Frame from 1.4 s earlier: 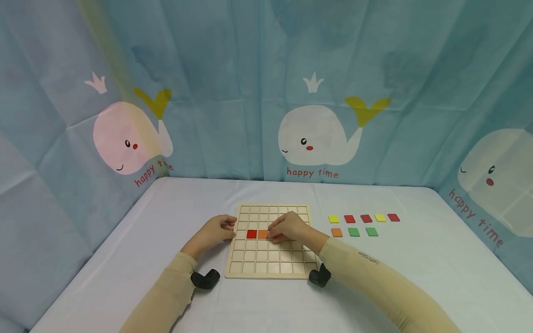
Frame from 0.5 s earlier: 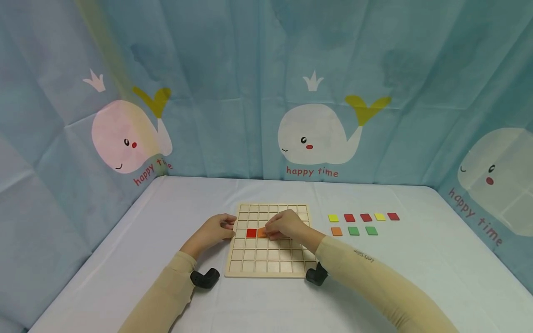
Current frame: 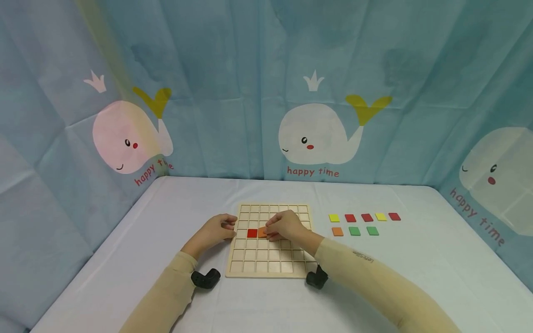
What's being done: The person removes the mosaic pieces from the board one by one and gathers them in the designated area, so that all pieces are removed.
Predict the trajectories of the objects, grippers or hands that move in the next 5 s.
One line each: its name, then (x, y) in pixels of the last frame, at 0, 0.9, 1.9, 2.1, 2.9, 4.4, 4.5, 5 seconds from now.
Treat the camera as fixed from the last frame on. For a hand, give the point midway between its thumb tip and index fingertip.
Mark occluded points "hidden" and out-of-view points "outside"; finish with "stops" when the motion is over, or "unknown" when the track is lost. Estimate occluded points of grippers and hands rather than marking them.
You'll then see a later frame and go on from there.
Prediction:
orange square mosaic tile: (263, 232) (288, 229) (327, 228) (335, 228) (353, 227) (385, 228) stops
right hand: (259, 231) (286, 227) (325, 226) (333, 226) (352, 225) (388, 225) stops

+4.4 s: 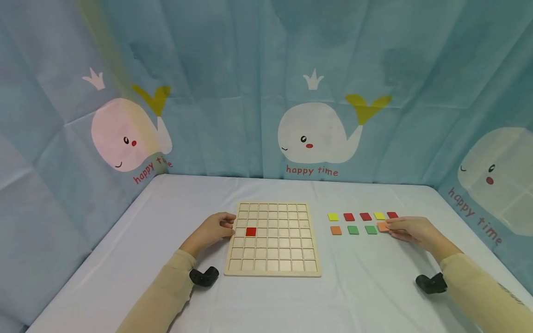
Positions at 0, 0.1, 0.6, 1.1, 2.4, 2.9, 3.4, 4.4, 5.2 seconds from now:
right hand: (386, 224) (387, 224) (388, 225) (391, 221) (292, 220) (265, 223) (251, 231) (247, 232) (245, 230)

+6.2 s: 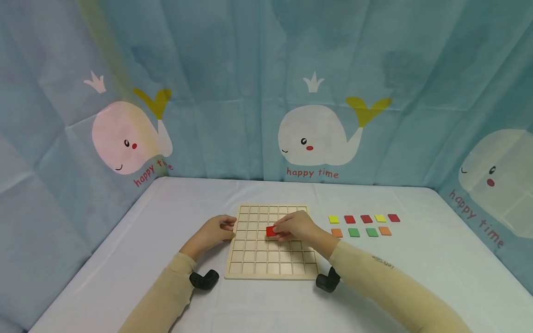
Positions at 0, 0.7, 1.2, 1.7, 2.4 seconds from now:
red square mosaic tile: (272, 231) (296, 230) (312, 229) (327, 230) hidden
right hand: (268, 230) (294, 228) (310, 228) (325, 228) unknown

